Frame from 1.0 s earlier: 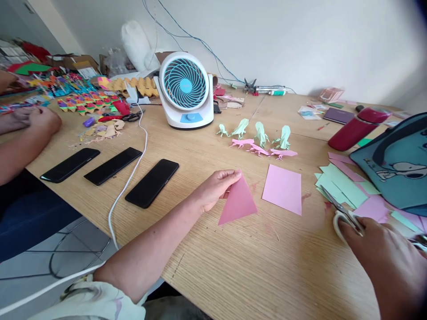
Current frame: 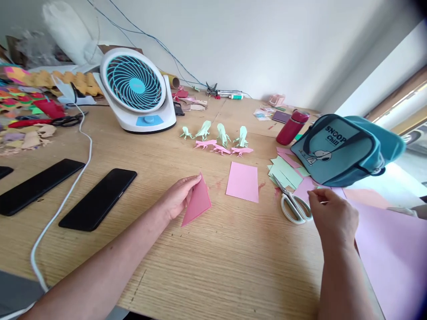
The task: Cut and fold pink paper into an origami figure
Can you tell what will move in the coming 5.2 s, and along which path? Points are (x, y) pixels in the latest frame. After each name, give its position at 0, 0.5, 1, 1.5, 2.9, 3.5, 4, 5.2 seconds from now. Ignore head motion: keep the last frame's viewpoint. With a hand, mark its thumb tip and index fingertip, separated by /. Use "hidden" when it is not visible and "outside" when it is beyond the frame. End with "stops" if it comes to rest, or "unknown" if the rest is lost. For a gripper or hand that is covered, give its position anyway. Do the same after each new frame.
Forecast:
folded pink paper triangle: (197, 202) (203, 205) (210, 202) (221, 192) (225, 182) (224, 192) (224, 192) (233, 198)
left hand: (205, 176)/(204, 183) (205, 177)/(205, 184) (203, 184)/(202, 186) (220, 193)/(214, 191) (213, 185)/(209, 188) (203, 177)/(210, 175) (203, 176)/(211, 175) (221, 199)/(220, 189)
right hand: (308, 194)/(308, 194) (259, 194)/(256, 191) (211, 222)/(214, 221) (230, 204)/(232, 208) (238, 201)/(233, 197) (245, 199)/(239, 190) (239, 204)/(237, 185) (244, 198)/(245, 185)

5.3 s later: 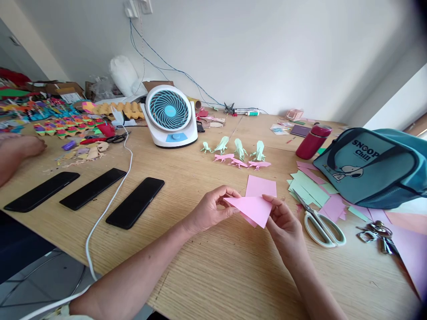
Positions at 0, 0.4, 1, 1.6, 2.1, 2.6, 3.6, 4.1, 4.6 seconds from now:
folded pink paper triangle: (253, 210) (248, 215) (244, 219) (243, 224) (243, 236) (256, 265) (255, 263) (251, 259) (249, 259)
left hand: (241, 210)/(240, 200) (241, 223)/(242, 210) (247, 226)/(240, 220) (242, 227)/(242, 222) (243, 238)/(244, 233) (260, 271)/(253, 263) (257, 265)/(249, 259) (258, 259)/(251, 262) (249, 245)/(245, 253)
right hand: (261, 210)/(263, 199) (256, 218)/(255, 206) (256, 219)/(255, 213) (252, 226)/(251, 224) (252, 239)/(251, 238) (271, 274)/(268, 263) (265, 267)/(259, 266) (261, 262)/(262, 269) (267, 262)/(265, 261)

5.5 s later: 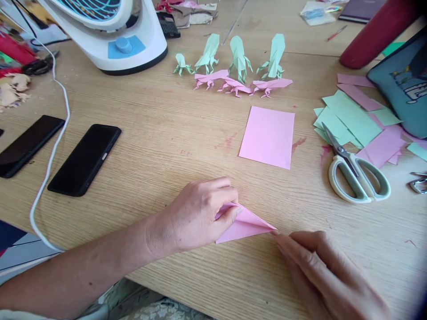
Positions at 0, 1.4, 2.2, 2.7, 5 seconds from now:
right hand: (294, 259)/(275, 240) (291, 256)/(270, 237) (286, 250)/(270, 229) (283, 255)/(272, 233) (276, 254)/(266, 226)

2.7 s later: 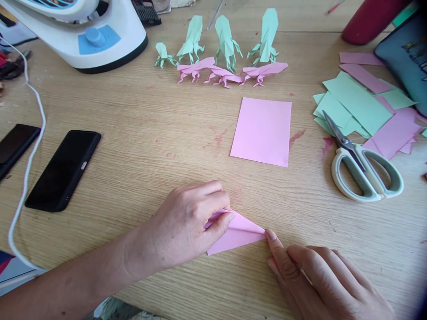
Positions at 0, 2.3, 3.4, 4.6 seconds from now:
folded pink paper triangle: (237, 232) (229, 232) (225, 215) (224, 215)
left hand: (224, 210)/(217, 223) (219, 209)/(216, 215) (232, 260)/(242, 224) (237, 273)/(245, 224)
right hand: (282, 265)/(269, 241) (274, 264)/(262, 234) (274, 269)/(261, 237) (271, 266)/(255, 242)

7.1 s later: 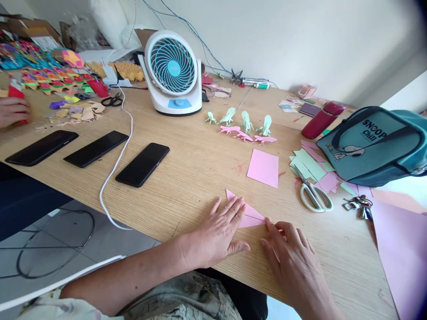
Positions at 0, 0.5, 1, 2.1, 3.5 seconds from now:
folded pink paper triangle: (248, 214) (243, 213) (244, 214) (249, 190) (252, 196)
left hand: (250, 243)/(246, 206) (241, 213)/(235, 203) (240, 215)/(238, 202) (256, 185)/(244, 187) (259, 186)/(248, 190)
right hand: (265, 238)/(266, 221) (255, 219)/(260, 216) (252, 216)/(255, 220) (255, 184)/(252, 189) (248, 190)/(248, 194)

